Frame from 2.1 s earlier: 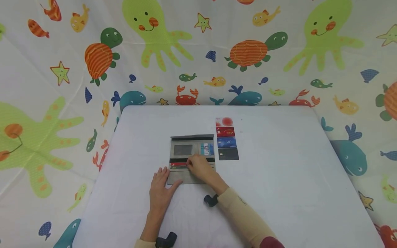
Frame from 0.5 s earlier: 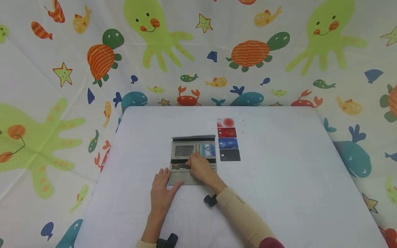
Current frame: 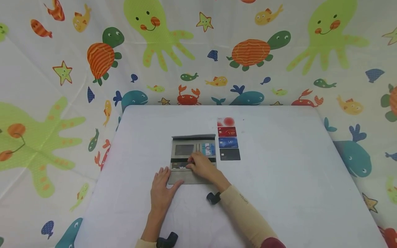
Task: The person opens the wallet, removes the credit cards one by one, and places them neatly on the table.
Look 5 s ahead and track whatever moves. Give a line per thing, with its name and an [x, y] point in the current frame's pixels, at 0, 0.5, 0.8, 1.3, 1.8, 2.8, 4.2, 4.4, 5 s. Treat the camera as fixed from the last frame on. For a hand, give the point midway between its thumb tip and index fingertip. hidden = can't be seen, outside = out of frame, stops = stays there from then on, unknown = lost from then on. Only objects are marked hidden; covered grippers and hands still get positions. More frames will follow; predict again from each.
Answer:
black VIP card: [181, 166] [181, 165] [181, 164] [181, 163] [184, 159] [214, 158] [231, 169] stops
right hand: [184, 165] [184, 161] [183, 162] [183, 160] [187, 155] [219, 158] [237, 171] stops

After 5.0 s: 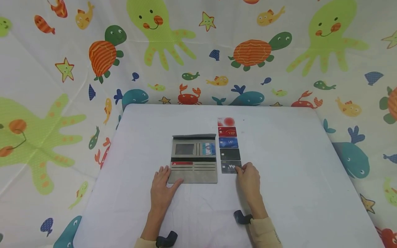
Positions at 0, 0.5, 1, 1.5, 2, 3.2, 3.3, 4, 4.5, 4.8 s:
right hand: [236, 170] [232, 163] [206, 159] [190, 161] [186, 163] [184, 164] [184, 163] [185, 161] [185, 162] [185, 158]

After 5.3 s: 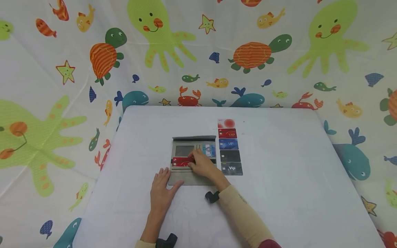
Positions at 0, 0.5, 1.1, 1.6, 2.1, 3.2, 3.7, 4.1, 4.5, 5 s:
red VIP card: [182, 162] [183, 160] [190, 153] [210, 131] [233, 119] [245, 124] stops
right hand: [185, 161] [185, 157] [192, 152] [213, 132] [238, 118] [250, 124] [249, 124] [249, 125] [249, 124] [240, 127]

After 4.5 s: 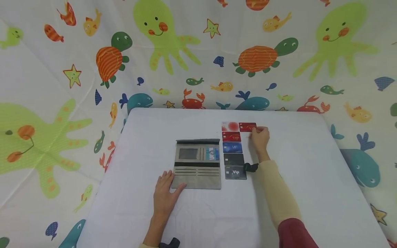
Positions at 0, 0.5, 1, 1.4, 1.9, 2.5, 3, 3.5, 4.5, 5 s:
right hand: [254, 127] [244, 130] [226, 138] [211, 146] [203, 151] [204, 151] [204, 151] [205, 151] [208, 151] [205, 152]

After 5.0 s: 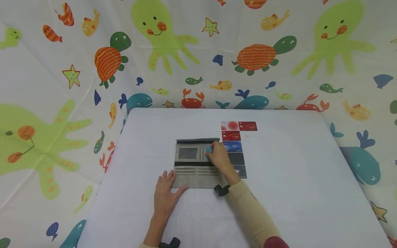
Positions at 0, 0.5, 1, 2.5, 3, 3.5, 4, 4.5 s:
right hand: [205, 152] [205, 152] [206, 151] [210, 144] [210, 145] [216, 149] [215, 153] [217, 153]

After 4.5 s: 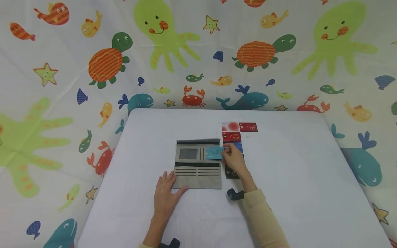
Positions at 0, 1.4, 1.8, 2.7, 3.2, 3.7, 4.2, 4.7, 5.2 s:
turquoise card: [216, 153] [247, 130] [253, 127] stops
left hand: [178, 181] [188, 175] stops
right hand: [219, 150] [253, 128] [259, 126] [258, 127] [259, 127] [258, 127] [252, 126] [240, 130] [229, 136]

